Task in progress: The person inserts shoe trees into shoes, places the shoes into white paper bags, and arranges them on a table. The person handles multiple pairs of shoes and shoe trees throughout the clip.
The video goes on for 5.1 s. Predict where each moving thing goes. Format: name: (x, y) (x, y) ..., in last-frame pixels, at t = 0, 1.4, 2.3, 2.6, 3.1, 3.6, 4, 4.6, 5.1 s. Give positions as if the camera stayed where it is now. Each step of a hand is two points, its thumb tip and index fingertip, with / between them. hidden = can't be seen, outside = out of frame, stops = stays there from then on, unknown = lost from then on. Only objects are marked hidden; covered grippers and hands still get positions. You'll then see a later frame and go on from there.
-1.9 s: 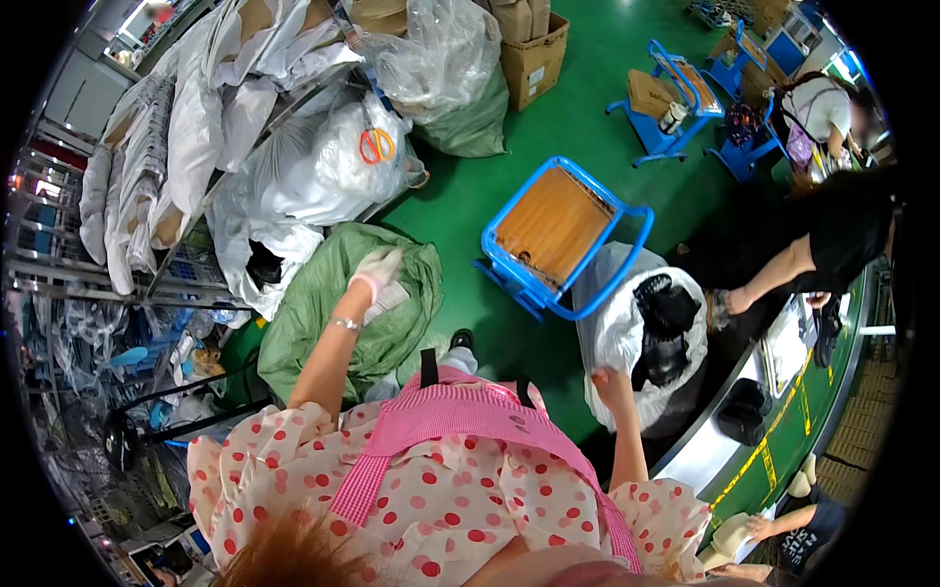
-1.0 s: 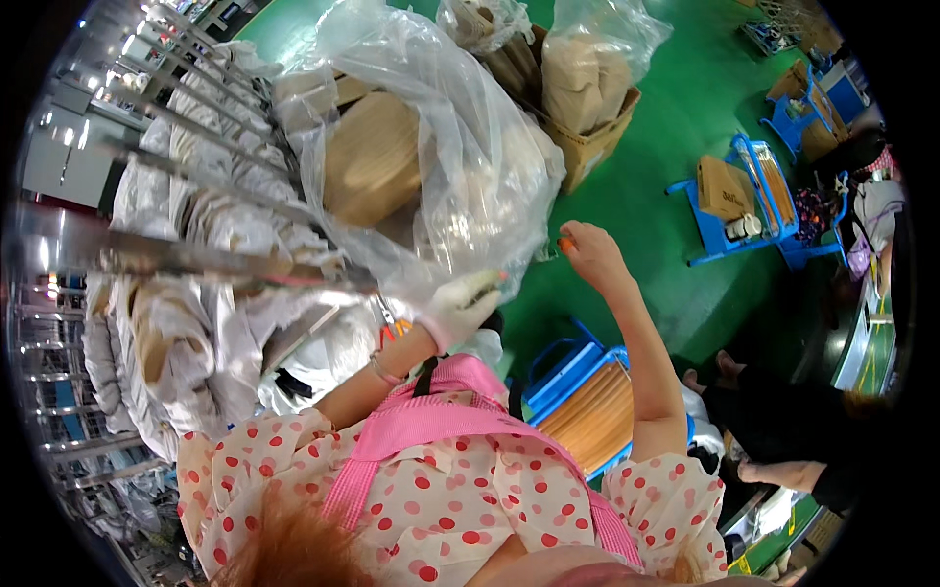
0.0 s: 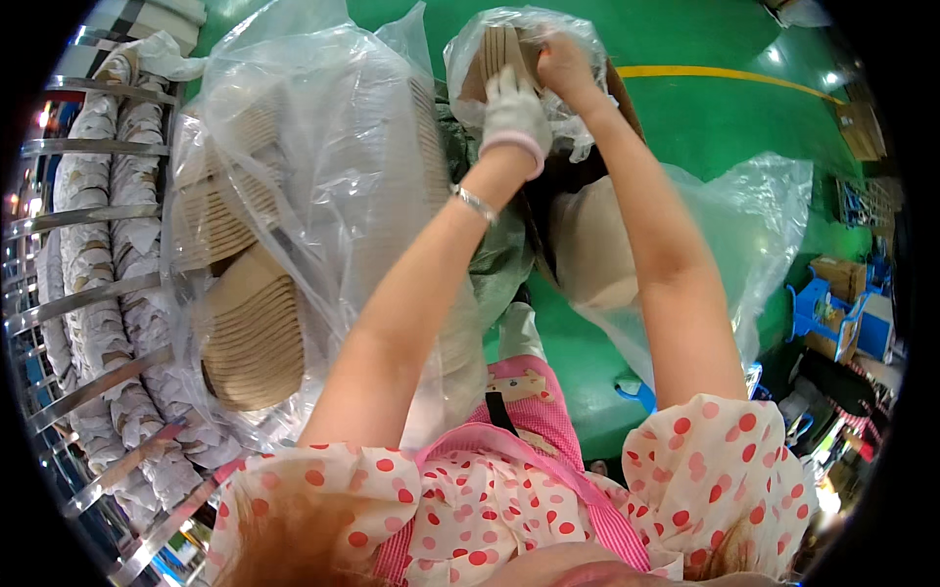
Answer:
stack of tan cardboard shoe trees: (496, 59) (536, 244) (437, 302) (423, 315) (395, 370) (342, 504) (357, 550) (412, 548) (387, 579)
stack of tan cardboard shoe trees: hidden hidden (563, 64) (561, 66) (486, 107) (354, 404) (352, 498) (341, 498) (333, 557)
small clear plastic bag: (526, 73) (547, 66) (563, 63) (560, 61) (484, 161) hidden hidden hidden hidden
left hand: (535, 109)/(518, 81) (498, 235)/(504, 198) (408, 308)/(418, 256) (394, 316)/(402, 261) (352, 387)/(350, 331) (336, 514)/(318, 493) (354, 561)/(341, 541) (418, 553)/(409, 539) (398, 578)/(391, 570)
right hand: (538, 44)/(536, 41) (517, 29)/(513, 12) (541, 34)/(524, 18) (557, 33)/(535, 14) (545, 52)/(480, 23) (365, 378)/(368, 356) (333, 476)/(360, 482) (312, 491)/(332, 483) (304, 563)/(309, 551)

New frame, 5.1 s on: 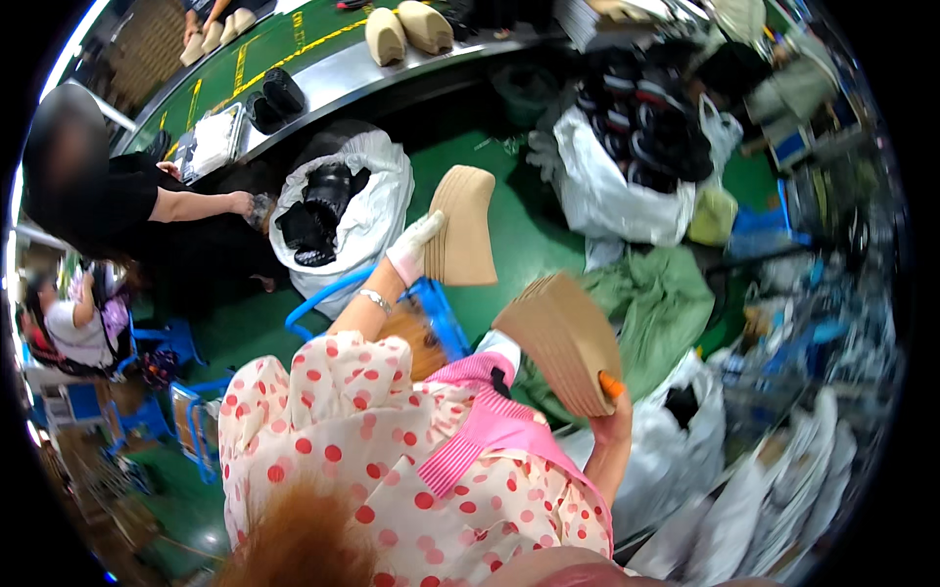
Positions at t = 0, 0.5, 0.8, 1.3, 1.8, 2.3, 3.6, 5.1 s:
stack of tan cardboard shoe trees: (461, 226) (392, 127) (370, 98) (357, 74) (359, 42) stops
stack of tan cardboard shoe trees: (562, 340) (561, 151) (506, 48) (342, 4) (310, 26) (315, 19) (336, 17) hidden
left hand: (438, 215)/(450, 212) (370, 125)/(381, 124) (344, 106)/(351, 107) (338, 67)/(347, 70) (323, 46)/(302, 21) (306, 28)/(295, 39) outside outside
right hand: (610, 375)/(595, 358) (614, 147)/(595, 148) (546, 31)/(532, 40) outside (316, 28)/(325, 40) outside/(323, 20) outside outside

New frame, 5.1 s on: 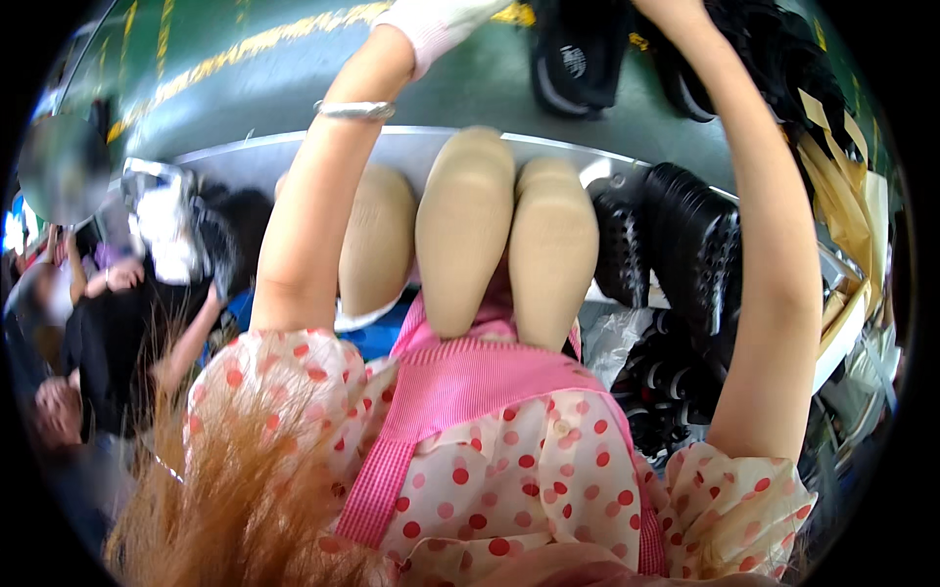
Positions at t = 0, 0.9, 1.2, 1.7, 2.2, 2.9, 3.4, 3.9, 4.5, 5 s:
stack of tan cardboard shoe trees: hidden (337, 250) (334, 243) (317, 244) (319, 250) (324, 259) stops
tan cardboard shoe tree: hidden hidden hidden (313, 232) (372, 241) (779, 397) (800, 354) (825, 273) hidden hidden
white tissue paper sheet: hidden hidden hidden hidden (813, 432) (820, 483) (759, 554) outside (679, 545) (710, 478)
left hand: outside (302, 206)/(298, 190) (304, 176)/(324, 164) (303, 162)/(315, 142) (284, 282)/(335, 201) (792, 406)/(785, 376) (780, 400)/(792, 378) (776, 304)/(787, 278) (734, 345)/(752, 323) (682, 242)/(699, 227)
right hand: outside (323, 209)/(317, 179) (309, 220)/(310, 181) (276, 224)/(279, 194) (808, 345)/(827, 327) unknown

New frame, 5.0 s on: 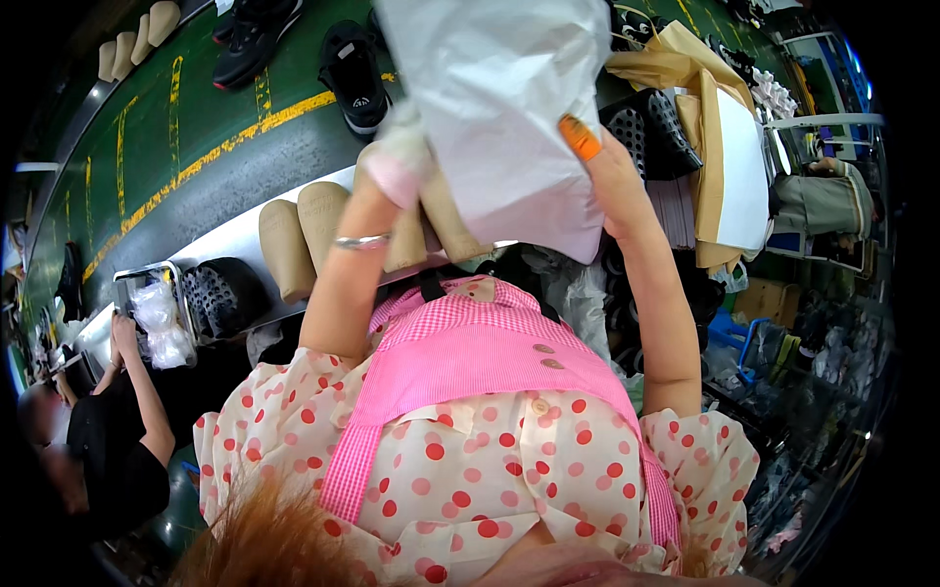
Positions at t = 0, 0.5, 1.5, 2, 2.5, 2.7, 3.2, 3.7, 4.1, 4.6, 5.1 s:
white tissue paper sheet: (507, 117) (489, 140) (494, 192) (464, 112) (283, 64) (261, 31) outside (157, 36) (104, 102) (110, 102) (123, 96)
left hand: (417, 81)/(434, 78) (465, 85)/(460, 88) (430, 70)/(468, 59) (400, 52)/(412, 35) (239, 64)/(283, 37) (199, 57)/(240, 22) (139, 45)/(169, 19) (140, 66)/(160, 33) (103, 101)/(118, 84) (132, 93)/(123, 96) (149, 87)/(130, 87)
right hand: (564, 125)/(551, 118) (500, 176)/(528, 125) (553, 116)/(492, 110) (480, 142)/(501, 93) (402, 56)/(363, 24) (366, 9)/outside outside (210, 18)/(182, 9) (191, 12)/(165, 54) (143, 35)/(127, 62) (169, 23)/(146, 54)

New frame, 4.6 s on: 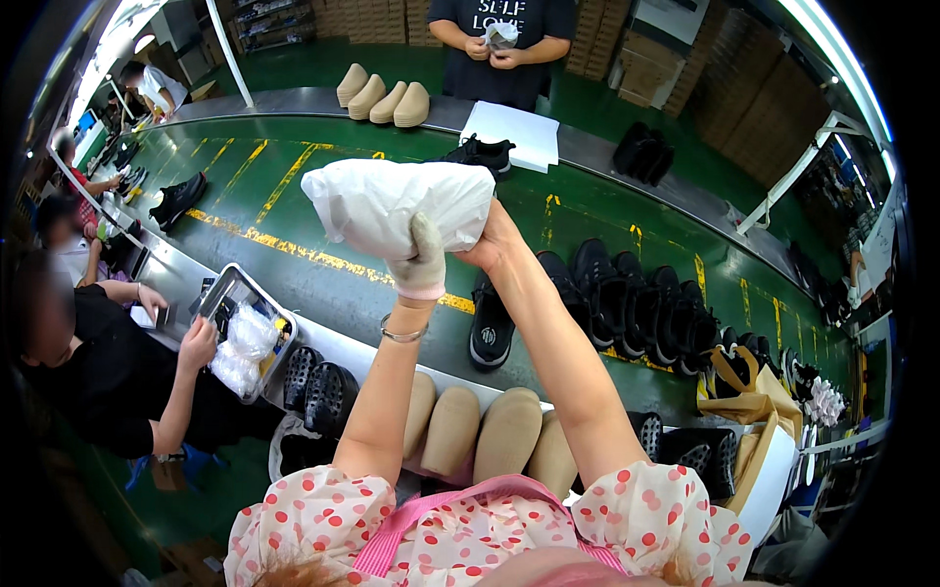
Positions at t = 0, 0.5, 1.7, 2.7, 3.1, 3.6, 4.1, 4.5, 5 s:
black sneaker: (492, 323) (492, 323) (492, 323) (492, 323) (492, 323) (492, 323) (492, 323) (462, 282) (452, 292)
white tissue paper sheet: (399, 205) (420, 223) (565, 352) (523, 344) (527, 346) (466, 349) (435, 352) (470, 338) (459, 303)
left hand: (418, 218)/(400, 199) (441, 240)/(422, 212) (529, 352)/(464, 329) (456, 352)/(458, 321) (467, 352)/(472, 321) (416, 317)/(423, 306) (406, 310)/(418, 308) (447, 285)/(441, 264) (442, 285)/(440, 274)
right hand: (456, 171)/(426, 176) (479, 187)/(444, 190) (644, 339)/(629, 329) (598, 312)/(577, 302) (591, 328)/(579, 312) (520, 363)/(530, 329) (456, 387)/(475, 361) (489, 346)/(512, 347) (463, 301)/(483, 293)

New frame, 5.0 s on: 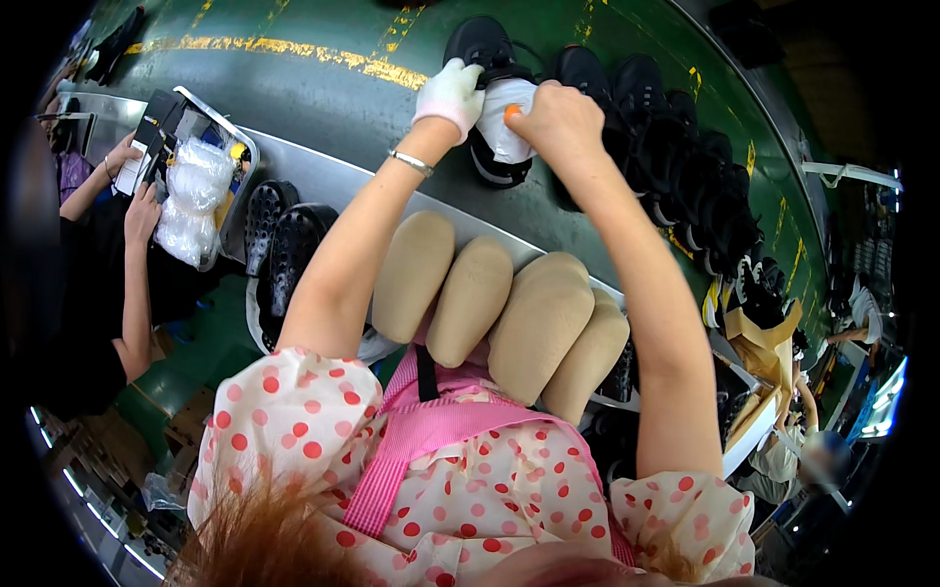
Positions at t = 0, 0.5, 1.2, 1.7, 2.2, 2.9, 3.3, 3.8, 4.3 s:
stack of tan cardboard shoe trees: (468, 301) (468, 301) (468, 301) (468, 301) (467, 320) (467, 305) (467, 297) stops
black sneaker: (489, 97) (480, 91) (481, 133) (453, 80) stops
tan cardboard shoe tree: (507, 120) (493, 99) hidden hidden hidden hidden hidden hidden hidden
white tissue paper sheet: (507, 120) (493, 96) hidden hidden (456, 75) stops
tan cardboard shoe tree: hidden hidden hidden hidden (463, 306) (598, 388) (667, 410) (697, 428) (688, 418)
white tissue paper sheet: (742, 453) (742, 453) (742, 453) (742, 453) (742, 453) (742, 453) (731, 449) (725, 437) (765, 496)
left hand: (479, 87)/(478, 71) (474, 81)/(471, 66) (467, 79)/(460, 48) (481, 136)/(479, 114) (482, 251)/(474, 255) (566, 398)/(577, 356) (657, 422)/(669, 396) (694, 432)/(698, 421) (715, 398)/(721, 374)
right hand: (515, 118)/(545, 112) (501, 113)/(509, 108) (484, 88)/(487, 89) (494, 240)/(507, 217) (466, 287)/(479, 261) (662, 379)/(681, 342) (720, 442)/(727, 440) (726, 441)/(731, 440) (812, 515)/(824, 509)

